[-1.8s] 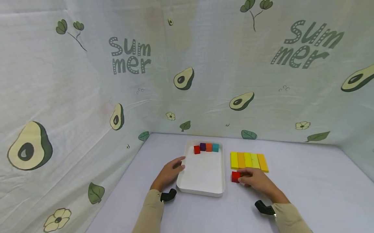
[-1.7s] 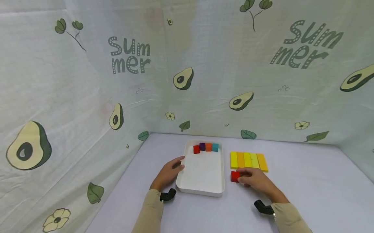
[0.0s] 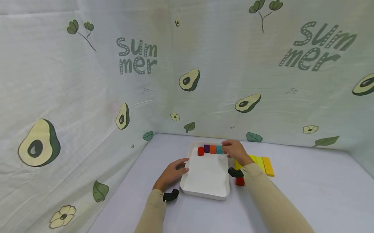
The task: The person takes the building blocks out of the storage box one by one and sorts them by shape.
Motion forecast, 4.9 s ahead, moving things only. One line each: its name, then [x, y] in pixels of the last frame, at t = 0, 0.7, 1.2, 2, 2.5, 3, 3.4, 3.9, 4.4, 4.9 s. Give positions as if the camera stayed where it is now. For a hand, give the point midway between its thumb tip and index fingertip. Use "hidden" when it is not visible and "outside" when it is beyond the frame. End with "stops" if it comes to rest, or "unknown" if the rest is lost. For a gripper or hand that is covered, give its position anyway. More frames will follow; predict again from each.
teal cube block: [219, 150] [218, 154] [216, 155] [213, 157] [212, 157] [216, 150] [221, 150] [223, 154] [230, 157] [235, 159]
right hand: [223, 147] [220, 151] [220, 155] [217, 158] [215, 158] [218, 153] [223, 153] [226, 156] [232, 158] [238, 160]

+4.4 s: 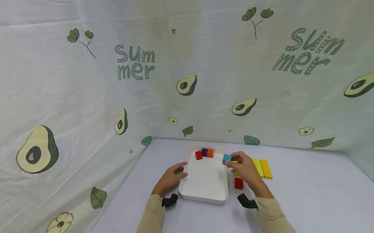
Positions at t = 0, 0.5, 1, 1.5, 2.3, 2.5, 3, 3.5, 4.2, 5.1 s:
teal cube block: [227, 159] [233, 162] [242, 165] [246, 167] [249, 177] [249, 180] [248, 182] [247, 183] stops
right hand: [230, 160] [236, 162] [245, 165] [250, 167] [253, 178] [254, 181] [252, 184] [251, 186] [251, 186] [249, 167]

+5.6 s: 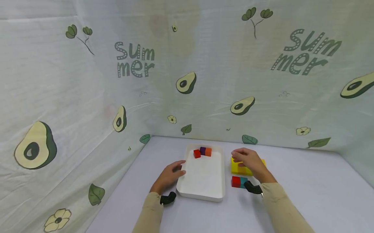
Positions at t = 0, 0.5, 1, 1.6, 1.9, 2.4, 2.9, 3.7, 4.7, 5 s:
orange cube block: [209, 152] [209, 152] [209, 152] [209, 152] [208, 151] [207, 153] [206, 153] [207, 152] [218, 148] [222, 150]
right hand: [235, 154] [224, 149] [216, 146] [211, 148] [210, 150] [210, 153] [210, 156] [210, 154] [222, 148] [226, 150]

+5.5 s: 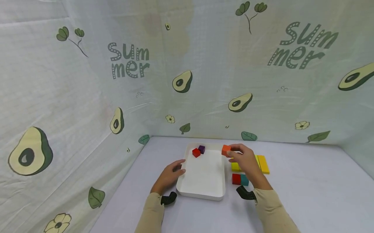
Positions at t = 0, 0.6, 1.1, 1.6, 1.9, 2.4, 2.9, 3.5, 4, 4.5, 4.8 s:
orange cube block: [226, 150] [234, 155] [243, 161] [249, 166] [250, 171] [253, 176] [253, 178] stops
right hand: [231, 150] [239, 154] [248, 160] [254, 165] [255, 170] [259, 175] [259, 178] [257, 180] [257, 181] [256, 181] [257, 178]

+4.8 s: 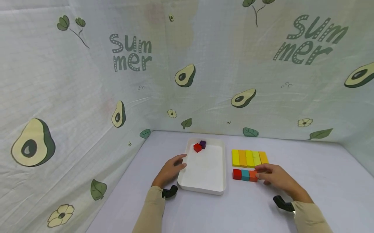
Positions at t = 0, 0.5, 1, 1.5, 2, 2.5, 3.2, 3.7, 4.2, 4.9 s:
purple cube block: [203, 144] [203, 144] [203, 144] [203, 144] [203, 144] [203, 144] [204, 144] [205, 144] [206, 139] [212, 139]
right hand: [258, 174] [250, 157] [232, 146] [213, 142] [208, 142] [206, 145] [206, 147] [208, 145] [209, 139] [216, 138]

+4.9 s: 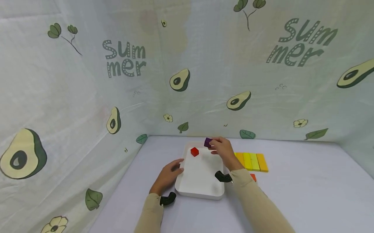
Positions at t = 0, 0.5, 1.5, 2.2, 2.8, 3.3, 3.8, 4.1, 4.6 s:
purple cube block: [208, 142] [216, 146] [227, 151] [234, 154] [242, 159] [248, 162] [252, 164] [254, 165] [259, 171]
right hand: [212, 141] [220, 144] [232, 149] [240, 153] [247, 157] [253, 161] [256, 163] [259, 164] [264, 170]

